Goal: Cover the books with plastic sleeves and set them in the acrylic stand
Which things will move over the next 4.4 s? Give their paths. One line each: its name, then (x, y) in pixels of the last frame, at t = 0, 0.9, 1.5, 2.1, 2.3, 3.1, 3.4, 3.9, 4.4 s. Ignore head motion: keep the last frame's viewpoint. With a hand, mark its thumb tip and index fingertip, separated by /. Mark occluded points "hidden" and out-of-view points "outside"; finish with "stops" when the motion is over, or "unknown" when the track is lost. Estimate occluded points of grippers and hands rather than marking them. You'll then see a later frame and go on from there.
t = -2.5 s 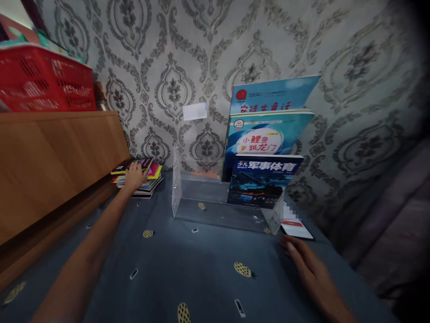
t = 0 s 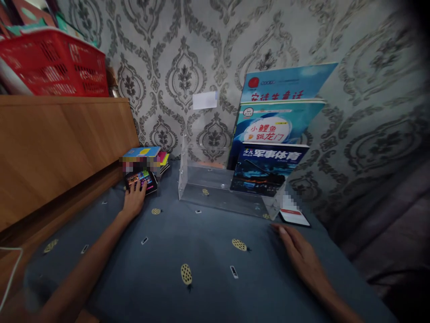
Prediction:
black and magenta paperback book: (142, 182) (147, 207) (154, 228) (176, 247) (188, 256) (232, 260) stops
left hand: (139, 197)/(147, 181) (146, 193)/(145, 187) (157, 210)/(158, 201) (181, 226)/(183, 213) (192, 230)/(195, 217) (220, 227)/(218, 213) (202, 221)/(197, 207) (212, 230)/(215, 219) (220, 229)/(223, 222)
right hand: (278, 229)/(271, 229) (277, 228)/(269, 229) (275, 229)/(267, 230) (274, 230)/(265, 231) (273, 232)/(264, 233) (271, 234)/(264, 235) (273, 235)/(266, 234) (249, 240)/(245, 233) (226, 234)/(221, 226)

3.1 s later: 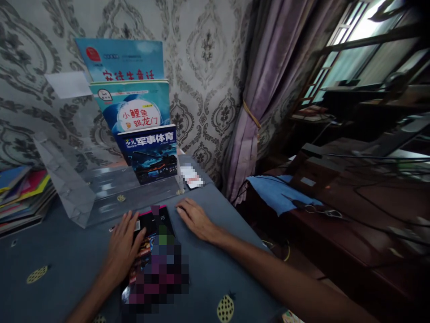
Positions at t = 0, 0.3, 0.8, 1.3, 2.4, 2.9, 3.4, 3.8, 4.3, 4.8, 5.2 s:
black and magenta paperback book: (152, 257) (150, 257) (151, 257) (152, 259) (150, 256) (150, 255) (149, 256) (148, 254) (149, 257) (139, 258) (140, 258)
left hand: (140, 229)/(137, 214) (118, 236)/(113, 222) (130, 238)/(134, 224) (137, 232)/(142, 221) (137, 232)/(143, 220) (137, 232)/(143, 220) (143, 228)/(153, 216) (154, 226)/(166, 214) (154, 227)/(167, 214) (151, 233)/(167, 225) (170, 228)/(162, 222)
right hand: (177, 209)/(175, 212) (179, 208)/(176, 210) (164, 225)/(161, 221) (142, 235)/(136, 230) (161, 224)/(154, 215) (167, 211)/(158, 206) (167, 207)/(160, 202) (166, 203)/(161, 195) (163, 208)/(158, 201) (164, 207)/(159, 205) (166, 204)/(162, 208)

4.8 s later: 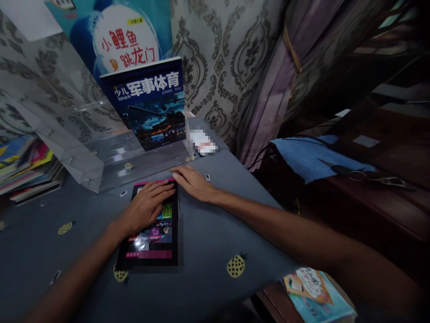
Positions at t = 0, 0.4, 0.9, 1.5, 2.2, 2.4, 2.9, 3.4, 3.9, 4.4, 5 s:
black and magenta paperback book: (150, 222) (151, 221) (143, 225) (142, 225) (142, 226) (143, 226) (143, 222) (143, 222) (143, 218) (145, 211) (147, 212)
left hand: (161, 199)/(177, 192) (180, 195)/(171, 189) (171, 199)/(168, 197) (169, 197)/(166, 199) (168, 195)/(166, 197) (169, 196)/(165, 199) (154, 202)/(157, 191) (149, 201)/(144, 187) (146, 199)/(140, 188) (134, 196)/(134, 187) (138, 196)/(135, 187)
right hand: (172, 174)/(168, 173) (175, 171)/(171, 176) (176, 170)/(176, 180) (177, 169)/(173, 175) (178, 167)/(175, 174) (177, 170)/(172, 177) (171, 186)/(169, 187) (170, 193)/(169, 194) (165, 202)/(160, 194) (160, 190)/(157, 181) (160, 190)/(156, 183)

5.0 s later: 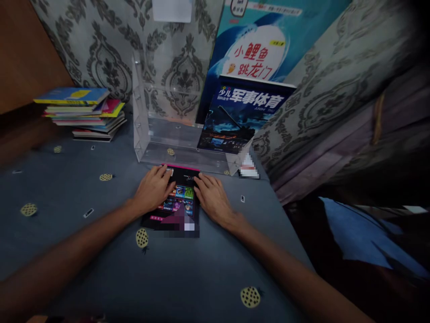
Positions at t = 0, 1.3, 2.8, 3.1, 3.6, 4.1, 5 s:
left hand: (174, 181)/(173, 172) (191, 235)/(195, 220) (194, 231)/(194, 223) (193, 233)/(193, 222) (195, 233)/(198, 224) (196, 234)/(200, 227) (188, 242)/(201, 236)
right hand: (195, 186)/(191, 177) (195, 185)/(190, 176) (194, 227)/(191, 195) (192, 230)/(189, 196) (193, 233)/(189, 197) (194, 237)/(189, 198) (195, 238)/(189, 199)

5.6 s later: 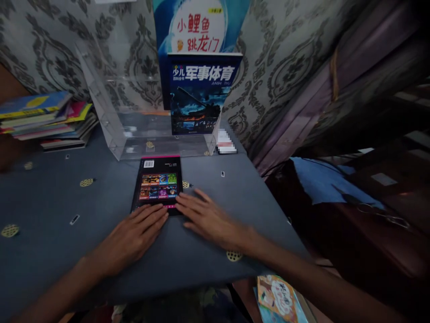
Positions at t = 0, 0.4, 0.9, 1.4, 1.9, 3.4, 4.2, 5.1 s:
left hand: (155, 230)/(172, 217) (143, 233)/(161, 219) (141, 232)/(156, 215) (147, 211)/(155, 198) (149, 169)/(152, 162) (149, 171)/(150, 165) (174, 164)/(182, 158) (175, 172)/(183, 168)
right hand: (182, 224)/(172, 205) (185, 243)/(172, 218) (188, 241)/(175, 213) (181, 204)/(174, 184) (177, 170)/(174, 160) (179, 176)/(175, 166) (180, 176)/(176, 164) (181, 182)/(176, 170)

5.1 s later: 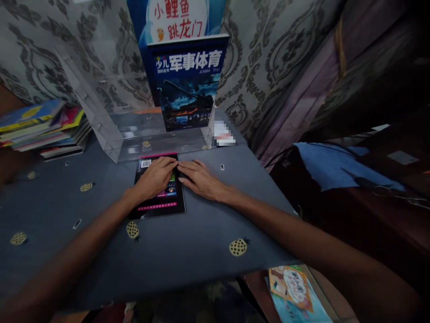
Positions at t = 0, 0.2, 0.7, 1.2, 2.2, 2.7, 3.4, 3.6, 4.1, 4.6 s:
black and magenta paperback book: (157, 186) (157, 186) (157, 186) (157, 186) (157, 185) (157, 209) (151, 247) (150, 190) (162, 167) (169, 188)
left hand: (172, 170)/(181, 165) (172, 177)/(181, 171) (173, 203)/(185, 194) (167, 232)/(185, 216) (125, 232)/(136, 212) (132, 273)/(135, 244) (88, 299)/(106, 282) (92, 209)/(105, 191) (134, 168)/(138, 156) (145, 183)/(148, 168)
right hand: (179, 179)/(173, 168) (181, 186)/(174, 176) (186, 213)/(176, 201) (189, 231)/(179, 215) (186, 220)/(176, 206) (192, 257)/(179, 233) (202, 272)/(179, 265) (185, 201)/(177, 196) (180, 168)/(182, 173) (179, 179)/(193, 183)

